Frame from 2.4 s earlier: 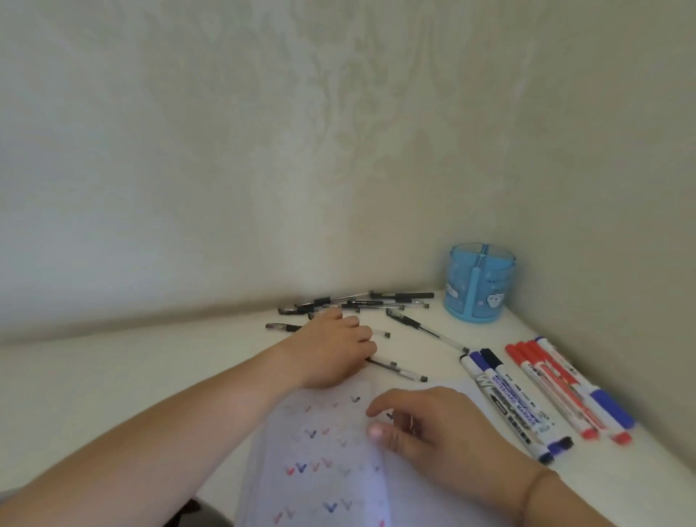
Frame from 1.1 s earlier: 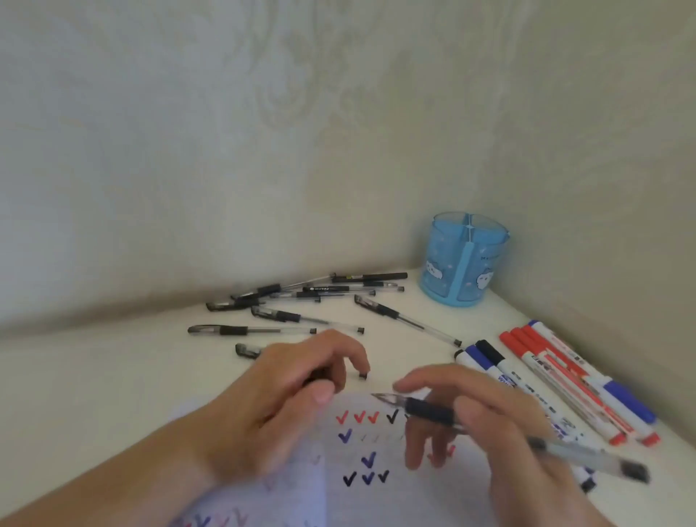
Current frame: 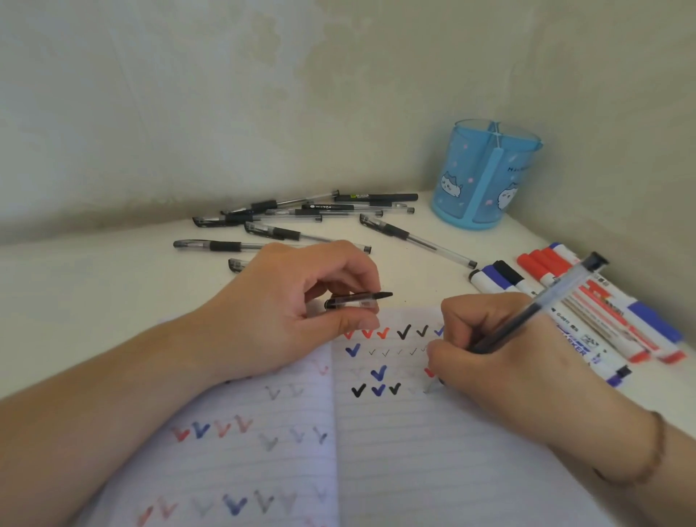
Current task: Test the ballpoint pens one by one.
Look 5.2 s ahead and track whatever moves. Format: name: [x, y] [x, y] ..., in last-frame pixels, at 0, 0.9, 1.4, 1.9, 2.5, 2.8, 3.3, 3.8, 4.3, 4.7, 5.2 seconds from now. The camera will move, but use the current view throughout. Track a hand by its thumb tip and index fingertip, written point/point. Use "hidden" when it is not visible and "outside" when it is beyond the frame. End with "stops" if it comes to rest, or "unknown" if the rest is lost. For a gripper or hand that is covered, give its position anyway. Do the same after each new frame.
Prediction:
clear pen with black grip: [520, 321] [477, 328] [502, 308] [577, 273] [591, 291] [603, 305] stops
clear pen with black grip: [294, 276] [294, 276] [294, 276] [306, 278] [397, 262] [450, 371] [590, 306] [521, 316] [510, 316] [521, 303] [503, 315]
left hand: [383, 319]/[383, 293] [389, 317]/[394, 297] [396, 334]/[407, 234] [312, 280]/[314, 272] [385, 263]/[389, 274] [397, 349]/[401, 361] [371, 354]/[390, 315] [317, 324]/[357, 314] [310, 264]/[391, 252] [317, 265]/[396, 209] [370, 319]/[400, 172]
right hand: [427, 348]/[471, 353] [418, 330]/[432, 319] [450, 323]/[464, 301] [573, 287]/[565, 286] [438, 375]/[445, 308] [391, 355]/[432, 382] [543, 275]/[470, 273] [415, 327]/[468, 355] [427, 332]/[469, 348] [413, 303]/[457, 324] [454, 332]/[444, 305]

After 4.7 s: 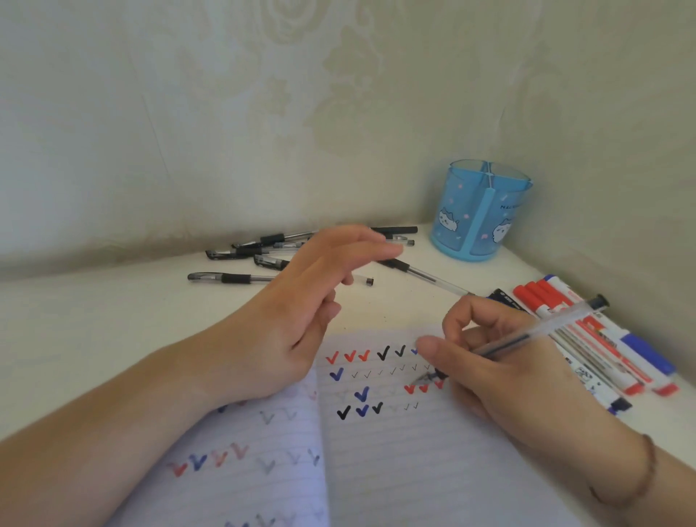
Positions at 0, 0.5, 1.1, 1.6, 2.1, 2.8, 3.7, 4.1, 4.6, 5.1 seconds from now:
clear pen with black grip: [511, 340] [488, 356] [486, 343] [448, 353] [522, 265] [553, 318] [562, 331] stops
clear pen with black grip: [254, 279] [254, 279] [254, 279] [254, 279] [252, 277] [306, 257] [467, 411] [471, 425] [506, 370] [521, 344]
left hand: [323, 299]/[396, 251] [372, 352]/[398, 221] [386, 351]/[403, 216] [377, 351]/[415, 232] [334, 286]/[333, 255] [308, 256]/[313, 256] [400, 370]/[398, 379] [405, 385]/[406, 396] [354, 301]/[380, 293] [368, 323]/[394, 297]
right hand: [412, 338]/[454, 358] [447, 370]/[439, 343] [443, 356]/[444, 330] [408, 360]/[420, 359] [631, 261]/[500, 234] [514, 306]/[528, 309] [395, 408]/[398, 379] [395, 420]/[407, 406] [426, 370]/[429, 371] [437, 343]/[482, 369]

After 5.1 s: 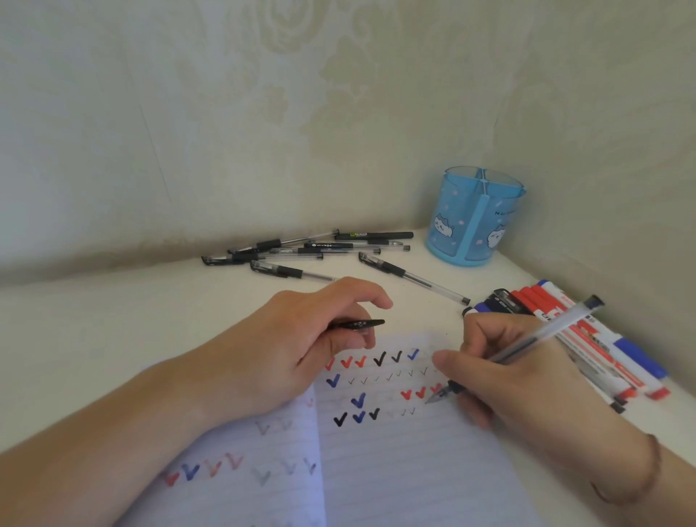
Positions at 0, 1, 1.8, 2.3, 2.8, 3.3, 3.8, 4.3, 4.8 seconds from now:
clear pen with black grip: [517, 350] [537, 342] [481, 346] [476, 365] [575, 280] [543, 323] [561, 336] stops
clear pen with black grip: [309, 275] [309, 275] [309, 275] [309, 275] [309, 275] [301, 284] [378, 295] [429, 386] [497, 358]
left hand: [365, 329]/[390, 303] [372, 333]/[382, 322] [375, 332]/[390, 320] [372, 325]/[394, 321] [314, 289]/[316, 256] [276, 283]/[289, 281] [358, 305]/[354, 315] [384, 365]/[382, 377] [322, 327]/[372, 312]
right hand: [434, 349]/[478, 375] [441, 345]/[466, 355] [464, 351]/[446, 335] [420, 374]/[435, 365] [579, 395]/[513, 246] [532, 340]/[528, 323] [444, 428]/[425, 432] [382, 399]/[438, 428] [452, 336]/[406, 362]

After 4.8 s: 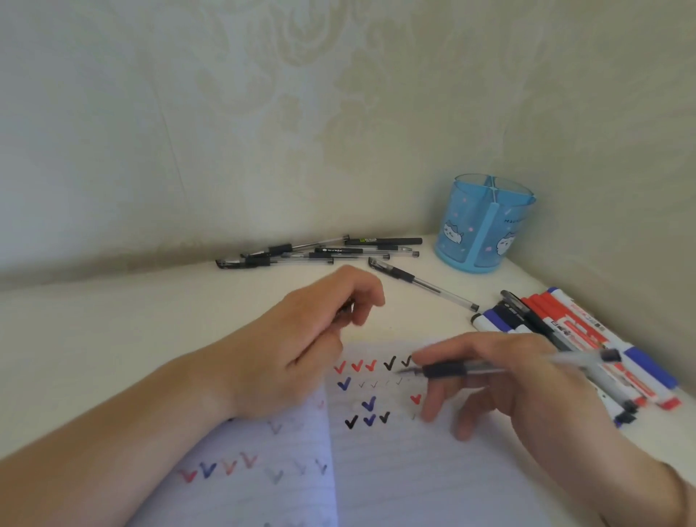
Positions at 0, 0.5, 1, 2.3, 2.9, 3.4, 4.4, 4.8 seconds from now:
clear pen with black grip: [509, 364] [529, 356] [527, 352] [470, 362] [592, 313] hidden hidden hidden
clear pen with black grip: [423, 284] [423, 284] [423, 284] [423, 284] [423, 284] [423, 284] [494, 275] [428, 384]
left hand: [335, 331]/[385, 317] [372, 344]/[401, 296] [388, 366]/[388, 332] [381, 344]/[391, 333] [390, 389]/[398, 362] [387, 383]/[394, 378] [384, 414]/[407, 385] [386, 350]/[404, 356]
right hand: [463, 342]/[417, 367] [439, 366]/[482, 386] [441, 367]/[480, 383] [430, 360]/[437, 364] [565, 309]/[570, 267] [471, 297]/[474, 294] [542, 252]/[550, 245] [476, 297]/[464, 339]

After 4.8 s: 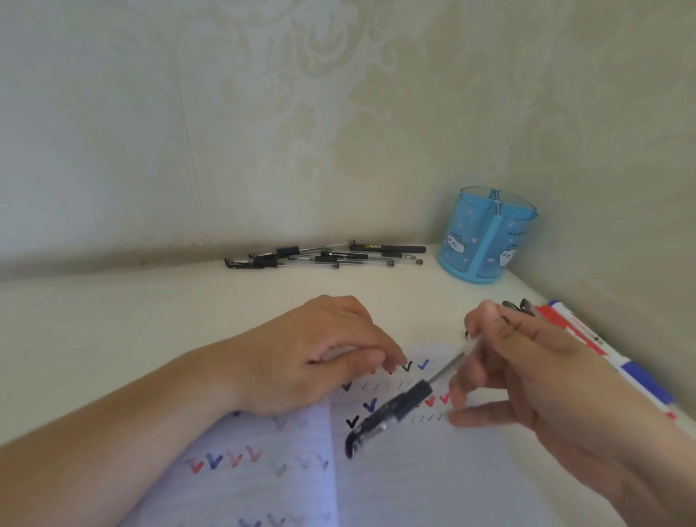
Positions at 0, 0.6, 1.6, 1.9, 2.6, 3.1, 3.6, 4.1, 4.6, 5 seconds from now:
clear pen with black grip: [430, 386] [461, 398] [526, 364] [527, 362] [544, 375] [498, 378] [479, 384] [614, 312] [590, 336] hidden
left hand: [389, 352]/[405, 360] [395, 383]/[395, 399] [378, 334]/[402, 336] [379, 335]/[405, 336] [379, 323]/[396, 333] [399, 336]/[421, 340] [404, 351]/[419, 335] [408, 422]/[426, 377] [385, 387]/[402, 361] [383, 402]/[401, 376]
right hand: [478, 305]/[464, 345] [423, 375]/[409, 382] [455, 379]/[492, 392] [459, 381]/[493, 391] [497, 367]/[478, 338] [471, 373]/[450, 351] [432, 393]/[425, 369] [592, 300]/[590, 303] [551, 306]/[553, 306] [373, 262]/[366, 248]

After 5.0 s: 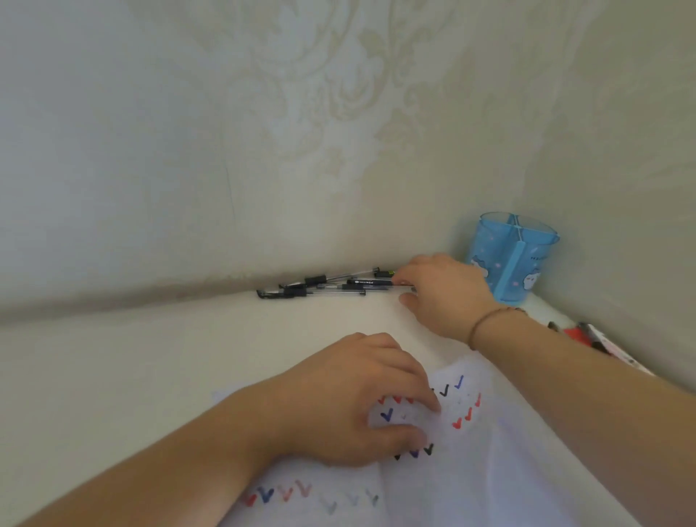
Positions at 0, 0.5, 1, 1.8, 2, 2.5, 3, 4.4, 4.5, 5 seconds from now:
clear pen with black grip: [391, 284] [398, 288] [409, 295] [444, 314] [521, 351] [513, 427] [550, 432] [620, 441] [598, 435] [535, 426]
clear pen with black grip: [370, 288] [370, 288] [387, 300] [413, 292] stops
left hand: [426, 432]/[440, 404] [436, 491]/[467, 441] [433, 515]/[472, 464] outside/[488, 477] [454, 501]/[465, 453] [464, 410]/[443, 419] [466, 418]/[451, 414] [433, 394]/[438, 385] [434, 391]/[440, 380] [457, 403]/[457, 384]
right hand: [399, 288]/[391, 275] [405, 289]/[406, 279] [416, 308]/[426, 302] [470, 287]/[437, 265] [559, 322]/[490, 327] [436, 416]/[454, 422] [481, 410]/[461, 407] [518, 405]/[518, 410] [544, 414]/[507, 407] [484, 441]/[482, 421]

